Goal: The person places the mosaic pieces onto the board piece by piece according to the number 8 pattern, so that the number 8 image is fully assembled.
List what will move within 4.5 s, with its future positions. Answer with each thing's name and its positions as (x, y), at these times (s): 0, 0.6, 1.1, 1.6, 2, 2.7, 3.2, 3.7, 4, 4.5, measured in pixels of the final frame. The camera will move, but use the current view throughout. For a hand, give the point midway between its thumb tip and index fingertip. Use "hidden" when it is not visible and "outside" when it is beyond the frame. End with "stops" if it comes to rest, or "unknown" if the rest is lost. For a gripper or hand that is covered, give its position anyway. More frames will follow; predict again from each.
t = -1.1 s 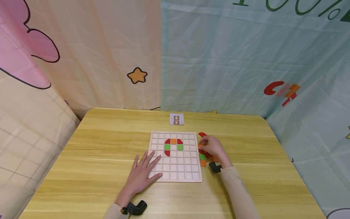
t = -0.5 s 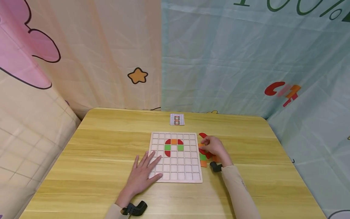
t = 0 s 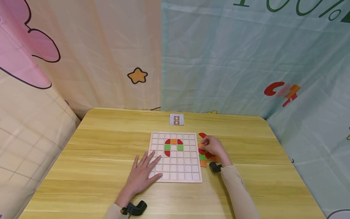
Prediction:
orange square tile: (201, 146) (201, 146) (200, 145) (180, 151) (174, 153) stops
right hand: (200, 147) (200, 147) (200, 144) (180, 151) (173, 153) (173, 156) (180, 155) (201, 150) stops

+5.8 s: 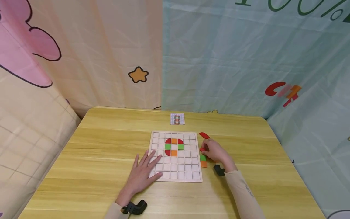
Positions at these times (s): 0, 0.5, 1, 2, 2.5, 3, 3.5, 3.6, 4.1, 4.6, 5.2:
red quarter-circle tile: (202, 150) (203, 149) (202, 146) (180, 153) stops
red quarter-circle tile: (209, 155) (209, 155) (209, 155) (209, 155) (209, 155) (209, 155) (209, 155) (209, 155) (209, 153) (208, 153) (198, 147)
right hand: (201, 152) (201, 152) (199, 149) (180, 153) (180, 153) (188, 149) (207, 147) (208, 150) (208, 155) (206, 154) (195, 150)

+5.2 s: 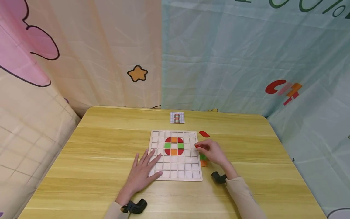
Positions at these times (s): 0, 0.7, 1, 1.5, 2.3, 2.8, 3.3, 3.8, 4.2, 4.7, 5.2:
red quarter-circle tile: (197, 147) (167, 158) stops
right hand: (195, 149) (166, 158) (165, 159) (164, 160) (174, 159) (197, 160) (201, 165) (202, 166) (204, 164) (206, 166) (205, 167)

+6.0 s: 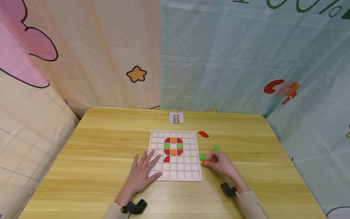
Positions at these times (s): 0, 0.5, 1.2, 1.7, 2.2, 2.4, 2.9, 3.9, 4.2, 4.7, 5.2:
orange square tile: (204, 163) (185, 155) (173, 159) stops
red quarter-circle tile: (201, 133) (201, 133) (201, 133) (201, 133) (201, 133) (201, 133) (201, 132) (194, 140) (183, 153) (180, 158) (180, 159)
right hand: (205, 164) (185, 156) (172, 159) (172, 159) (182, 151) (193, 142) (200, 134) (191, 142) (181, 153) (180, 158) (179, 160)

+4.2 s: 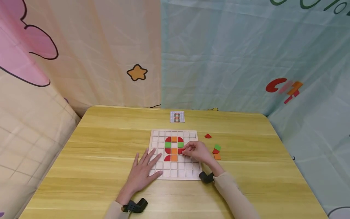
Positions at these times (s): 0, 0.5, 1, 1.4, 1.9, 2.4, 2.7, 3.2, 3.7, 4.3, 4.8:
red quarter-circle tile: (184, 152) (181, 157) stops
green square tile: (204, 156) (204, 156) (204, 156) (204, 156) (204, 156) (203, 156) (204, 157) (205, 158) (199, 156) (171, 166) (167, 166)
right hand: (182, 152) (180, 157) (180, 159) (182, 161) (199, 154) (201, 159) (201, 159) (203, 159) (199, 156) (170, 165) (166, 165)

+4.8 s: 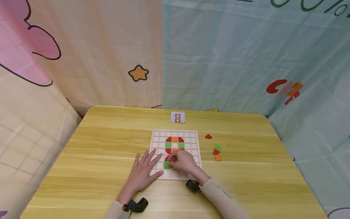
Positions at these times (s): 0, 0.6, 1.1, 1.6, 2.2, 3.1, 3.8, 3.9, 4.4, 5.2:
green square tile: (218, 148) (218, 148) (218, 148) (218, 148) (218, 147) (218, 147) (196, 155) (191, 159) (181, 165) (182, 166)
right hand: (166, 165) (167, 166) (168, 167) (184, 158) (214, 148) (218, 149) (198, 157) (192, 160) (181, 166) (181, 166)

